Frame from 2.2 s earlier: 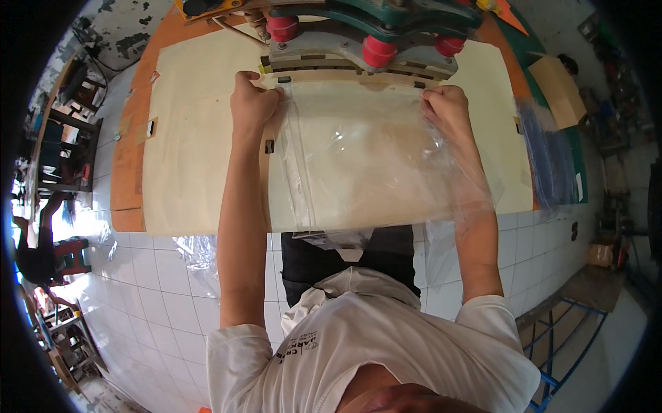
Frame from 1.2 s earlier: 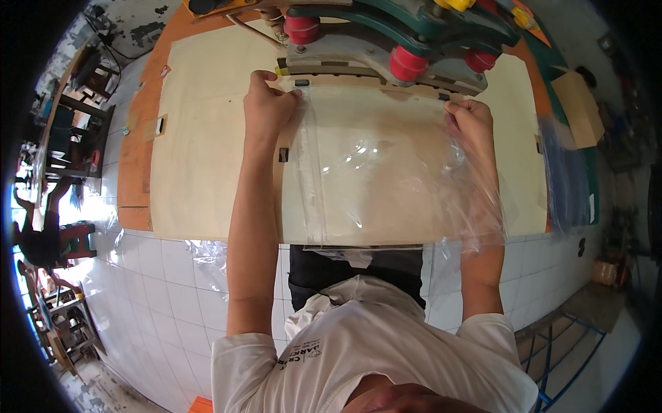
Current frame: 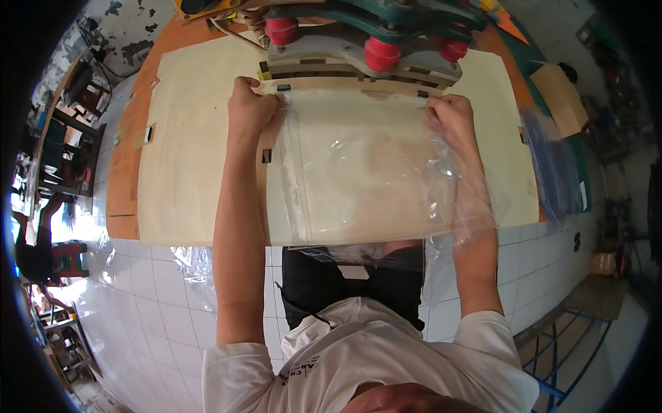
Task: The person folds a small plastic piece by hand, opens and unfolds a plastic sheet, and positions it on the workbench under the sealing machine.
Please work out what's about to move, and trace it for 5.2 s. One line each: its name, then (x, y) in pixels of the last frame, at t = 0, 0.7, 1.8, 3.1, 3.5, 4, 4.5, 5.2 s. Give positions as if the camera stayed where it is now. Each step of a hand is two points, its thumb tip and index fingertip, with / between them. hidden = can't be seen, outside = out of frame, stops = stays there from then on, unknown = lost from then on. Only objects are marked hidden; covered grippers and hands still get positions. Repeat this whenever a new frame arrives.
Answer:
right hand: (429, 101)/(432, 109) (431, 101)/(433, 107) (432, 103)/(445, 96) stops

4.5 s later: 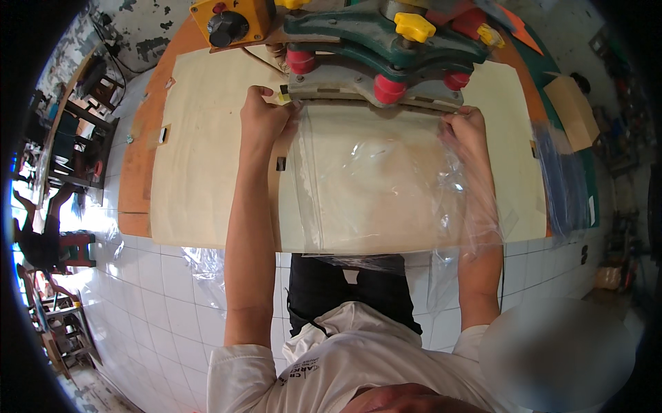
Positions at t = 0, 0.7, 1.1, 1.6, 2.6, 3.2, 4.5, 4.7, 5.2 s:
left hand: (296, 104)/(272, 97) (290, 109)/(272, 98) (292, 109)/(272, 96) (290, 108)/(272, 96) (289, 106)/(270, 98) (289, 104)/(269, 104) (287, 115)/(289, 111) stops
right hand: (446, 115)/(457, 108) (444, 115)/(455, 107) (446, 115)/(457, 108) (446, 114)/(457, 108) (447, 115)/(456, 108) (443, 115)/(451, 112) (444, 120)/(451, 125) stops

